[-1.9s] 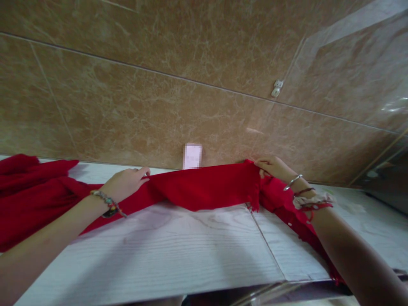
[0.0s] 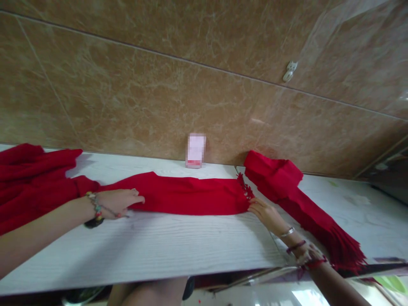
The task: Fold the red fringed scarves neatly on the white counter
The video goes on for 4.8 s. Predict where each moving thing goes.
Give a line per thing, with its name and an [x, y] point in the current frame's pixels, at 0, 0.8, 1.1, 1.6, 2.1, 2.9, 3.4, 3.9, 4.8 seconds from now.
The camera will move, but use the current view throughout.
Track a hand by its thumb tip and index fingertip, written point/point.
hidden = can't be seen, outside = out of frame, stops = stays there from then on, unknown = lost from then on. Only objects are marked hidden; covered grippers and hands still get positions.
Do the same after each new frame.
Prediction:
red fringed scarf: [163, 194] [160, 197] [148, 193] [155, 195] [154, 196] [154, 195] [158, 195] stops
left hand: [130, 211]/[143, 206] [160, 196]/[154, 178] [183, 192]/[178, 177] [168, 192]/[162, 176] [174, 189]/[172, 176] [175, 192]/[174, 178] [176, 194]/[179, 181] stops
right hand: [250, 206]/[246, 211] [207, 193]/[209, 180] [211, 192]/[211, 180] [225, 184]/[220, 181] [225, 181]/[220, 179] [239, 188]/[232, 185] [245, 192]/[241, 194] [242, 194]/[242, 196] [235, 186]/[230, 188]

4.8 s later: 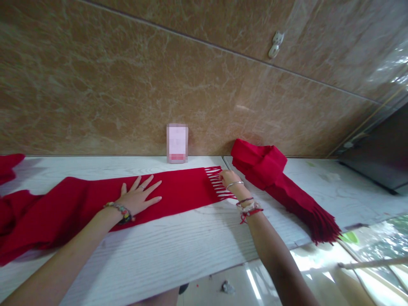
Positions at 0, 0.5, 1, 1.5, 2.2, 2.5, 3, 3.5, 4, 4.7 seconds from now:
red fringed scarf: [137, 201] [137, 201] [138, 201] [138, 202] [138, 200] [139, 200] [139, 202] [139, 201] [132, 200] [121, 206]
left hand: [158, 196]/[161, 181] [156, 199]/[161, 180] [158, 198]/[161, 181] [157, 197]/[161, 181] [157, 197]/[160, 181] [158, 196]/[160, 180] [159, 197]/[161, 181] [159, 197]/[161, 181] [155, 195]/[156, 180] [150, 178]/[149, 177]
right hand: [223, 179]/[219, 181] [219, 178]/[214, 180] [208, 180]/[204, 171] [207, 175]/[205, 165] [206, 177]/[203, 170] [218, 173]/[218, 169] [208, 167]/[208, 164] [206, 177]/[205, 169] [215, 189]/[212, 179] [153, 213]/[152, 215]

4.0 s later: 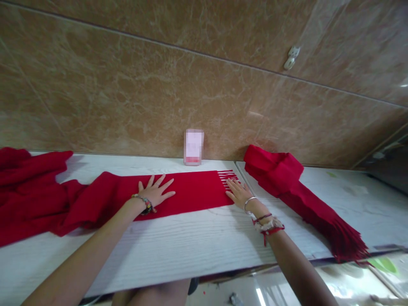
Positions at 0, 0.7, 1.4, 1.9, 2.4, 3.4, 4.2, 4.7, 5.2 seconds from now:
red fringed scarf: [153, 196] [145, 200] [147, 197] [170, 195] [155, 192] [154, 198] [151, 189] [153, 200] [151, 201]
left hand: [173, 193]/[173, 179] [168, 178]/[167, 176] [172, 170]/[171, 168] [203, 155]/[203, 154] [218, 169]/[215, 167] [198, 213]/[209, 198] [189, 201]/[199, 190] [182, 220]/[199, 213] [183, 242]/[201, 220]
right hand: [228, 192]/[225, 182] [171, 209]/[171, 211] [175, 207]/[175, 209] [223, 196]/[213, 187] [242, 199]/[231, 191] [240, 196]/[228, 190] [225, 204]/[221, 201] [233, 217]/[221, 212] [234, 219]/[223, 216]

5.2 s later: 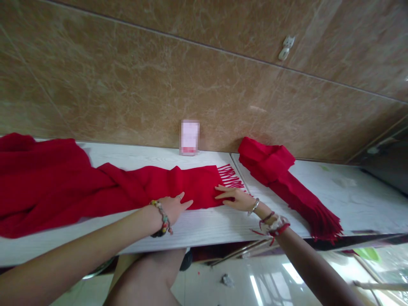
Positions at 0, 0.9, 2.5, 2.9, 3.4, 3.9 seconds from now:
red fringed scarf: [148, 184] [152, 185] [129, 191] [124, 185] [128, 184] [137, 183]
left hand: [176, 221]/[194, 204] [204, 193]/[195, 175] unknown
right hand: [224, 203]/[214, 200] [209, 179]/[211, 168] [192, 190]/[187, 178] [193, 189]/[189, 178] [189, 191]/[185, 179] [188, 194]/[169, 189]

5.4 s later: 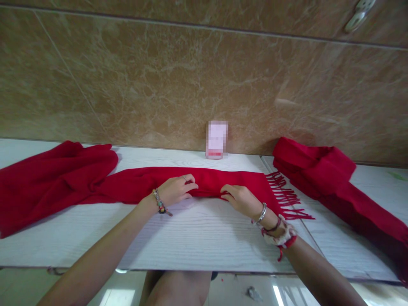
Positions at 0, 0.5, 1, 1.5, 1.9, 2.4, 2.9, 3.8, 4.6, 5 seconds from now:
red fringed scarf: [166, 178] [164, 177] [163, 177] [160, 178] [160, 180] [158, 179] stops
left hand: [192, 192]/[196, 188] [191, 195]/[196, 191] [191, 194]/[193, 192] [191, 196]/[192, 194] [192, 195]/[193, 193] [190, 196]/[191, 195] [191, 205]/[189, 208] [190, 209]/[194, 210] [187, 208]/[198, 208] [185, 206]/[196, 207]
right hand: [221, 195]/[219, 194] [223, 196]/[222, 197] [225, 196]/[222, 196] [225, 196]/[223, 196] [224, 197]/[221, 199] [226, 196]/[222, 197] [225, 190]/[222, 193] [202, 167]/[202, 167] stops

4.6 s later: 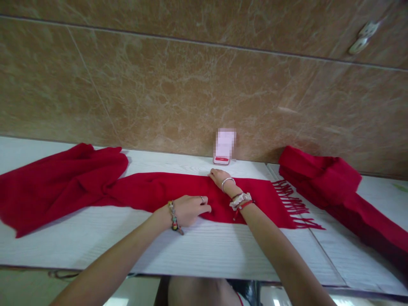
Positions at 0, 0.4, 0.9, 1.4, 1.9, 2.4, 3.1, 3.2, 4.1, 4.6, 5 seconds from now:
left hand: [196, 214]/[207, 214] [195, 211]/[205, 213] [200, 214]/[203, 212] [199, 214]/[203, 210] [197, 214]/[202, 214] [207, 210]/[210, 206] [192, 191]/[184, 178] [192, 190]/[184, 178] [196, 206]/[196, 184] [195, 202]/[193, 181] [198, 204]/[194, 181]
right hand: [209, 175]/[210, 176] [209, 175]/[209, 175] [210, 175]/[210, 176] [211, 178]/[210, 178] [219, 188]/[216, 184] [218, 187]/[216, 181] [217, 187]/[214, 180] [217, 187]/[214, 180] [204, 211]/[204, 188] [204, 208]/[207, 181] [204, 202]/[208, 183]

